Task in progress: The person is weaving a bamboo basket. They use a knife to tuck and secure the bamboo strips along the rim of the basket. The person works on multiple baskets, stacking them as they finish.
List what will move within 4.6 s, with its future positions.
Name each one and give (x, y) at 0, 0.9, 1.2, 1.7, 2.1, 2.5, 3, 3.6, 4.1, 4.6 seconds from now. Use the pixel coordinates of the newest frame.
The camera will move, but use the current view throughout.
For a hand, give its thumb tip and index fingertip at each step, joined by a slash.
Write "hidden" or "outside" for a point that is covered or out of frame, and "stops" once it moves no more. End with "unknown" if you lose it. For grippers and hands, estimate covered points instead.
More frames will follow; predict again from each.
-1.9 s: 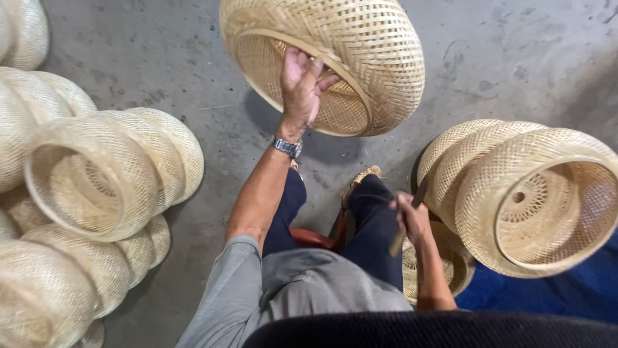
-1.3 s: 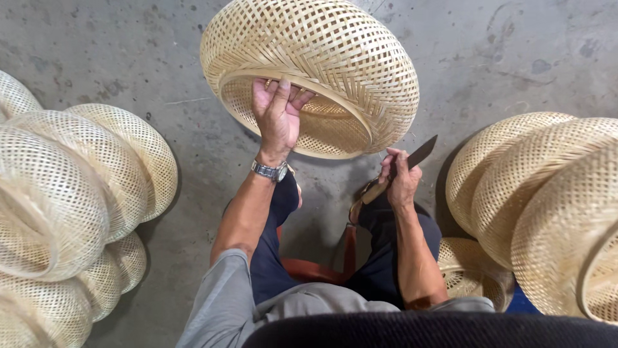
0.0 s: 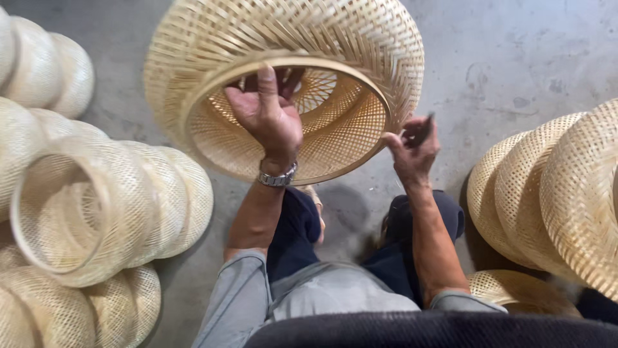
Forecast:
round woven bamboo basket: (284, 82) (234, 167) (235, 169) (231, 178) stops
knife with dark blade and wooden handle: (421, 135) (344, 196) (340, 186) (331, 162) (325, 163) (326, 162) (320, 154) (310, 160) (329, 157) (321, 160)
left hand: (263, 69)/(241, 55) (157, 156)/(155, 134) (170, 155)/(167, 142) (179, 167)/(186, 159) (183, 172)/(187, 158) (183, 168)/(193, 163) (193, 170)/(190, 160) (189, 171)/(186, 160) stops
right hand: (384, 130)/(407, 124) (329, 178)/(336, 180) (339, 178)/(345, 171) (295, 185)/(278, 136) (293, 184)/(277, 133) (296, 184)/(277, 132) (288, 178)/(270, 123) (285, 183)/(253, 123) (298, 179)/(275, 130) (291, 183)/(269, 126)

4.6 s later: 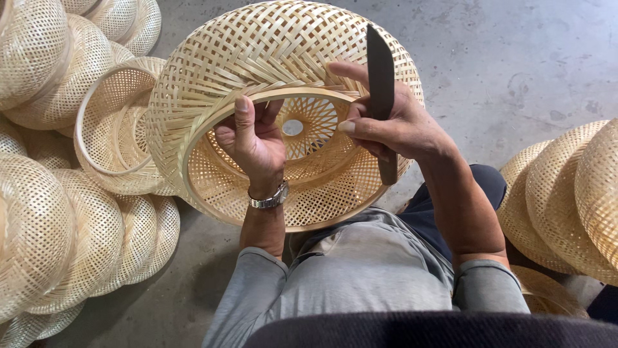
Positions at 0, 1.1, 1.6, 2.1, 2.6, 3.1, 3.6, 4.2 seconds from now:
round woven bamboo basket: (286, 116) (286, 115) (284, 116) (277, 119) (290, 117) (296, 105) (262, 108) (263, 108)
knife with dark blade and wooden handle: (382, 106) (388, 118) (404, 112) (405, 109) (383, 97) (413, 39) (400, 122) (426, 108)
left hand: (241, 102)/(239, 94) (236, 101)/(237, 91) (239, 101)/(239, 94) (249, 95)/(246, 86) (276, 85)/(292, 76) (302, 54)/(307, 49) (319, 63)/(319, 91) (309, 76)/(319, 82)
right hand: (350, 125)/(334, 67) (358, 135)/(345, 75) (365, 124)/(360, 64) (364, 125)/(363, 60) (340, 113)/(335, 75) (403, 46)/(406, 21) (372, 122)/(393, 85) (371, 96)/(395, 99)

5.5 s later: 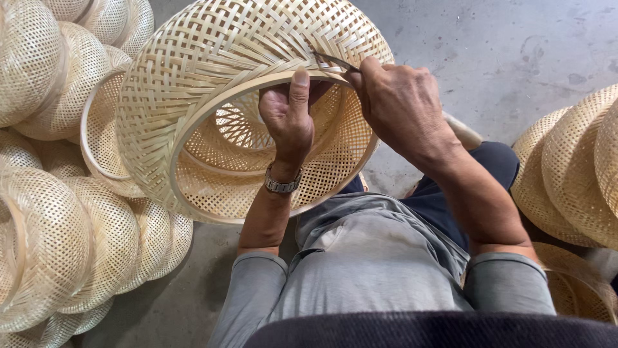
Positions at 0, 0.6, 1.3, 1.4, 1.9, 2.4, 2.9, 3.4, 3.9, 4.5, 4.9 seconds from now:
knife with dark blade and wooden handle: (396, 99) (381, 74) (397, 83) (396, 84) (377, 102) (366, 109) (365, 106) (413, 74) (407, 83) (377, 99) (373, 98)
left hand: (300, 78)/(303, 71) (295, 78)/(299, 68) (290, 78)/(300, 70) (290, 81)/(298, 74) (296, 76)/(291, 67) (297, 74)/(292, 64) (298, 76)/(288, 63) (287, 75)/(287, 71) (297, 66)/(290, 64) (308, 71)/(300, 57) (306, 66)/(299, 54)
right hand: (349, 76)/(372, 88) (346, 65)/(362, 87) (339, 74)/(366, 81) (344, 73)/(364, 85) (349, 110)/(332, 70) (337, 116)/(321, 63) (333, 115)/(314, 64) (377, 62)/(373, 44) (363, 79)/(367, 66) (340, 107)/(327, 66) (339, 106)/(325, 61)

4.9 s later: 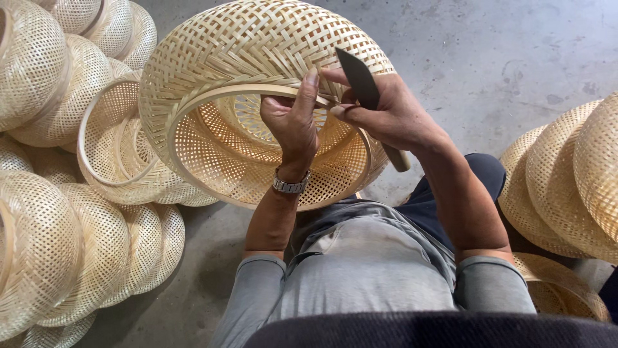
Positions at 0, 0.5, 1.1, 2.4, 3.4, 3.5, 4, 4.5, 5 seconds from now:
round woven bamboo basket: (268, 103) (263, 103) (271, 104) (270, 89) (264, 93) stops
knife with dark blade and wooden handle: (373, 106) (391, 101) (408, 90) (404, 118) (394, 122) (394, 121) (393, 122) (390, 122) (401, 113)
left hand: (310, 76)/(304, 64) (312, 79)/(279, 59) (313, 85)/(290, 69) (261, 57)/(259, 48) (256, 66)/(253, 55) stops
right hand: (340, 113)/(328, 72) (359, 97)/(350, 76) (372, 77)/(374, 69) (380, 114)/(372, 81) (370, 119)/(364, 73) (368, 119)/(362, 74) (366, 124)/(359, 80) (364, 124)/(353, 76) (377, 115)/(368, 78)

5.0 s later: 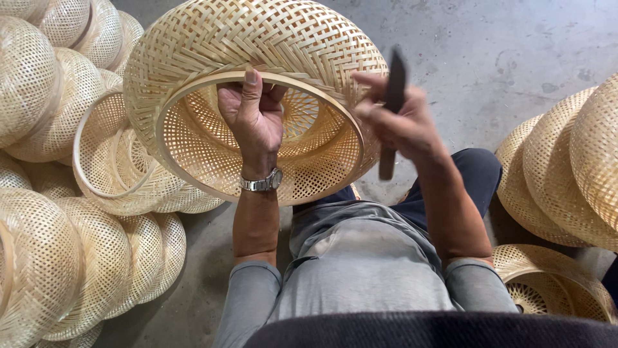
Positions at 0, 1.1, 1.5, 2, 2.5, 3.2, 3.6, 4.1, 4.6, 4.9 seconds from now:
round woven bamboo basket: (257, 100) (268, 94) (272, 99) (275, 104) (281, 107) (288, 103) (283, 105) (281, 106) (249, 92) (252, 89)
knife with dark blade and wooden handle: (392, 111) (414, 77) (417, 64) (409, 59) (399, 46) (410, 42) (400, 74) (398, 78) (405, 58) (388, 66)
left hand: (249, 73)/(245, 60) (234, 51)/(239, 46) (276, 55)/(286, 56) (283, 73)/(292, 64) (308, 83)/(317, 72) (274, 73)/(282, 73) (277, 77)/(282, 72) (277, 78)/(281, 68) (292, 66)/(299, 70) (303, 71)/(313, 73)
right hand: (369, 114)/(358, 79) (372, 86)/(394, 46) (374, 71)/(396, 39) (367, 75)/(382, 52) (359, 68)/(375, 21) (361, 74)/(393, 26) (355, 93)/(365, 60) (354, 93)/(361, 63) (355, 96)/(388, 14) (352, 113)/(374, 24)

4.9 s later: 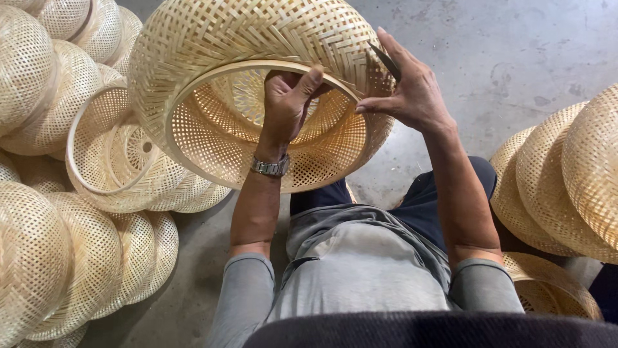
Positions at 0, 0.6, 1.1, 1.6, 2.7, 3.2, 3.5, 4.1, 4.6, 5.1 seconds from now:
round woven bamboo basket: (261, 87) (258, 86) (272, 93) (274, 95) (294, 87) (297, 90) (303, 96) (320, 94) stops
knife with dark blade and wooden handle: (394, 72) (425, 76) (416, 91) (405, 103) (439, 79) (440, 71) (433, 86) (439, 102) (446, 116) (434, 143)
left hand: (313, 72)/(322, 75) (250, 32)/(263, 33) (283, 48)/(294, 55) (295, 65)/(305, 61) (268, 44)/(280, 43) (289, 56)/(304, 57) (314, 63)/(329, 62) (282, 60)/(292, 54) (309, 59)/(318, 57) (307, 61)/(330, 54)
right hand: (356, 115)/(382, 31) (386, 83)/(412, 39) (375, 96)/(389, 61) (370, 102)/(368, 69) (395, 82)/(417, 34) (396, 76)/(426, 36) (382, 95)/(417, 33) (410, 78)/(419, 49) (428, 96)/(445, 81) (407, 126)/(423, 102)

